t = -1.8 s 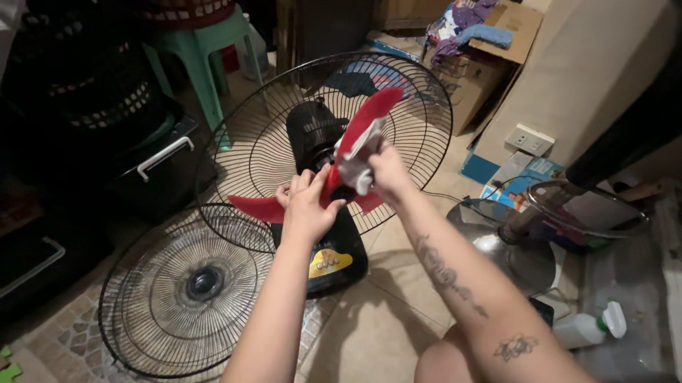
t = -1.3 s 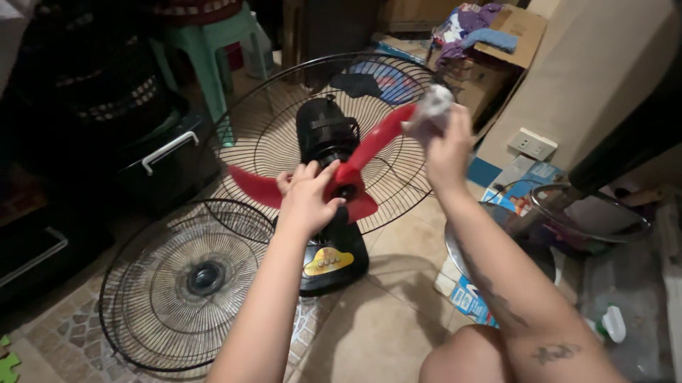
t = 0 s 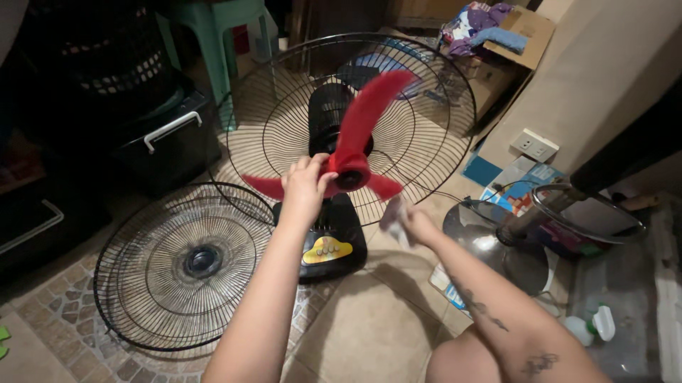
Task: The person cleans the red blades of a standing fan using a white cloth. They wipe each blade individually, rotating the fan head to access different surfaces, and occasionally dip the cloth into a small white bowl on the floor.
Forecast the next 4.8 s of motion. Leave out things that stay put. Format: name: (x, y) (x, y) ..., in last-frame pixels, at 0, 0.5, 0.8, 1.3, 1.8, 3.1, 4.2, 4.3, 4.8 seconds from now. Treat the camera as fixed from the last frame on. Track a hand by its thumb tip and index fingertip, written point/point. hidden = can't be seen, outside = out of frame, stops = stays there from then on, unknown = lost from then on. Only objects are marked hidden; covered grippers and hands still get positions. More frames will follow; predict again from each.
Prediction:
white cloth: (396, 220) (407, 197) (420, 156) (374, 138) (405, 89) (450, 142) (353, 137) (363, 115) (367, 87)
left hand: (336, 174)/(327, 157) (336, 187)/(315, 190) (357, 175)/(336, 139) (348, 172)/(347, 140) (342, 177)/(347, 137) (345, 171)/(364, 130) (329, 177)/(338, 146) (338, 171)/(338, 142) (340, 174)/(340, 145)
right hand: (398, 213)/(399, 218) (424, 183)/(401, 179) (447, 151)/(421, 143) (374, 141)/(372, 117) (413, 83)/(406, 65) (468, 139)/(464, 129) (368, 145)/(359, 134) (374, 125)/(371, 114) (371, 102)/(368, 80)

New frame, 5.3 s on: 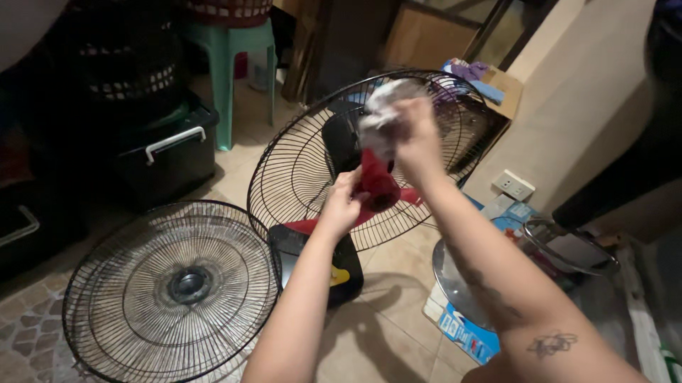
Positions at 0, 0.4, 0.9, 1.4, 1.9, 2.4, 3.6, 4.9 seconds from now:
white cloth: (386, 115) (432, 209) (342, 173) (340, 235) (440, 196) (398, 189) (402, 191) (391, 162)
red three-blade fan propeller: (379, 193) (379, 193) (383, 184) (377, 189) (396, 184) (384, 183) (378, 185) (386, 192)
left hand: (363, 197)/(362, 168) (360, 192)/(352, 173) (300, 196)/(330, 180) (322, 197)/(334, 196) (392, 193)/(367, 168) (387, 178)/(377, 155) (385, 198)/(370, 165) (372, 175)/(374, 160)
right hand: (394, 138)/(393, 113) (430, 215)/(441, 193) (345, 186)/(344, 166) (354, 242)/(355, 229) (448, 194)/(442, 184) (409, 192)/(403, 176) (403, 189)/(395, 185) (389, 156)/(385, 141)

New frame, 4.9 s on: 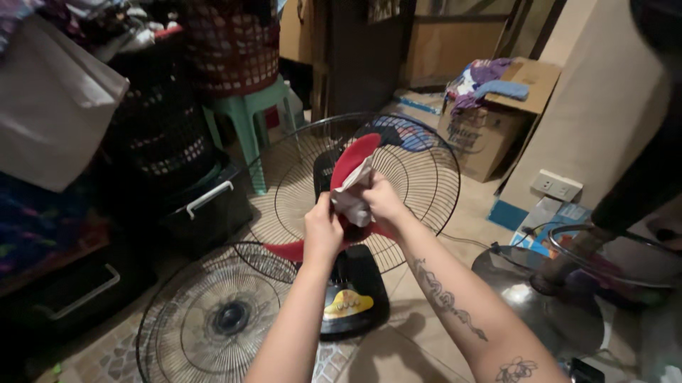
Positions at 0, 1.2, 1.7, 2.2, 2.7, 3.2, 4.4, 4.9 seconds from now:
white cloth: (354, 194) (387, 151) (366, 203) (344, 159) (349, 229) (325, 210) (419, 197) (340, 219)
left hand: (333, 209)/(334, 195) (333, 214)/(329, 196) (331, 213)/(325, 197) (309, 211)/(344, 197) (316, 208)/(324, 204) (283, 214)/(315, 202) (294, 235)/(307, 236) (296, 239)/(308, 243)
right hand: (350, 189)/(346, 175) (398, 145)/(387, 136) (379, 201)/(368, 189) (354, 176)/(344, 154) (368, 233)/(351, 226) (337, 232)/(317, 205) (428, 202)/(417, 180) (341, 243)/(334, 224)

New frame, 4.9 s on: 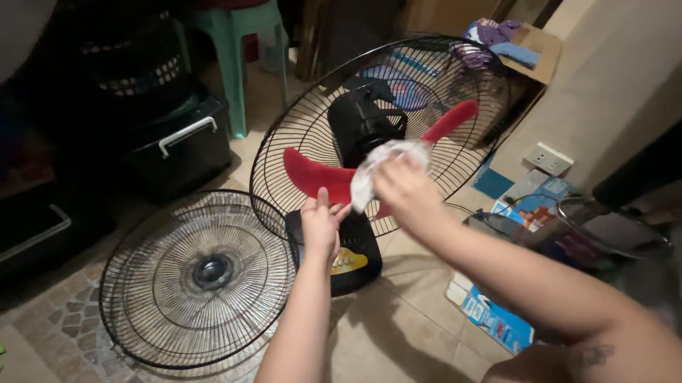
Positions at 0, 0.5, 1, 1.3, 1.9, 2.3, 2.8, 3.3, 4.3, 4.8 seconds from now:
white cloth: (384, 168) (375, 191) (452, 184) (396, 176) (375, 175) (372, 211) (452, 180) (394, 168) (401, 168) (391, 142)
left hand: (319, 189)/(330, 194) (320, 186)/(329, 189) (319, 190)/(329, 189) (316, 192)/(325, 190) (313, 191)/(319, 192) (311, 197)/(319, 198) (351, 204)/(336, 199) (351, 172)/(353, 165) (349, 188)/(345, 187) (371, 165)/(371, 151)
right hand: (382, 195)/(377, 174) (381, 220)/(370, 206) (462, 184)/(459, 174) (398, 183)/(407, 167) (378, 192)/(372, 171) (381, 224)/(373, 208) (453, 189)/(454, 180) (406, 194)/(393, 167) (415, 172)/(409, 146) (389, 134)/(387, 119)

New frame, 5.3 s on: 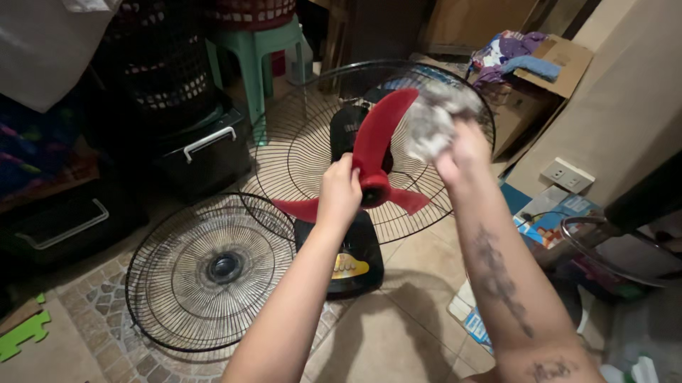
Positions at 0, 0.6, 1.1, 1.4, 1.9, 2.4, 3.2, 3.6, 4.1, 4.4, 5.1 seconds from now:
white cloth: (437, 119) (395, 166) (386, 183) (414, 185) (515, 95) (358, 186) (490, 127) (381, 186) (496, 134) (437, 173) (387, 162)
left hand: (356, 168)/(355, 159) (374, 182)/(372, 167) (371, 201)/(344, 184) (370, 201)/(344, 179) (370, 202)/(348, 170) (363, 210)/(353, 169) (368, 197)/(340, 180) (370, 203)/(362, 201) (364, 202)/(356, 200) (357, 197)/(351, 191) (379, 208)/(357, 164)
right hand: (452, 115)/(450, 100) (410, 167)/(402, 155) (399, 182)/(394, 176) (424, 172)/(419, 182) (509, 117)/(517, 96) (368, 203)/(355, 169) (497, 140)/(484, 117) (400, 179)/(390, 167) (504, 143)/(493, 124) (444, 168)/(427, 158) (387, 170)/(386, 142)

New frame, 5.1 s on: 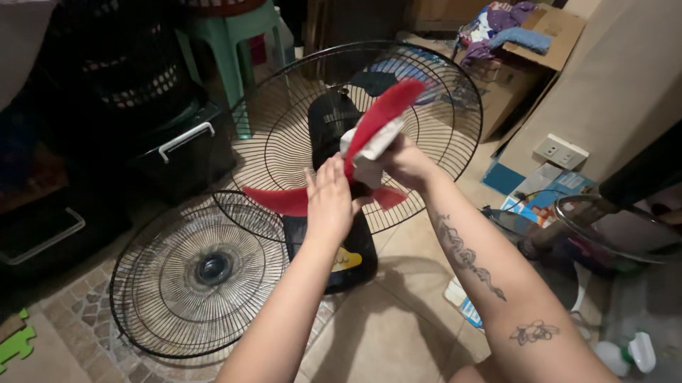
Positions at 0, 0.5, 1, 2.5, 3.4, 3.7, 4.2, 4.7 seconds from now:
white cloth: (371, 149) (440, 98) (415, 135) (332, 154) (321, 236) (326, 152) (347, 218) (360, 150)
red three-blade fan propeller: (353, 183) (357, 180) (350, 177) (341, 186) (353, 181) (339, 183) (352, 180) (352, 188)
left hand: (364, 199)/(338, 153) (361, 199)/(344, 153) (355, 188)/(362, 158) (341, 182)/(335, 156) (264, 164)/(319, 159) (248, 154)/(303, 138) (315, 167)/(303, 145) (330, 162)/(326, 138)
right hand: (371, 158)/(369, 128) (441, 95)/(429, 83) (427, 139)/(417, 125) (356, 171)/(335, 147) (341, 239)/(334, 227) (350, 172)/(336, 145) (362, 205)/(350, 196) (358, 152)/(352, 141)

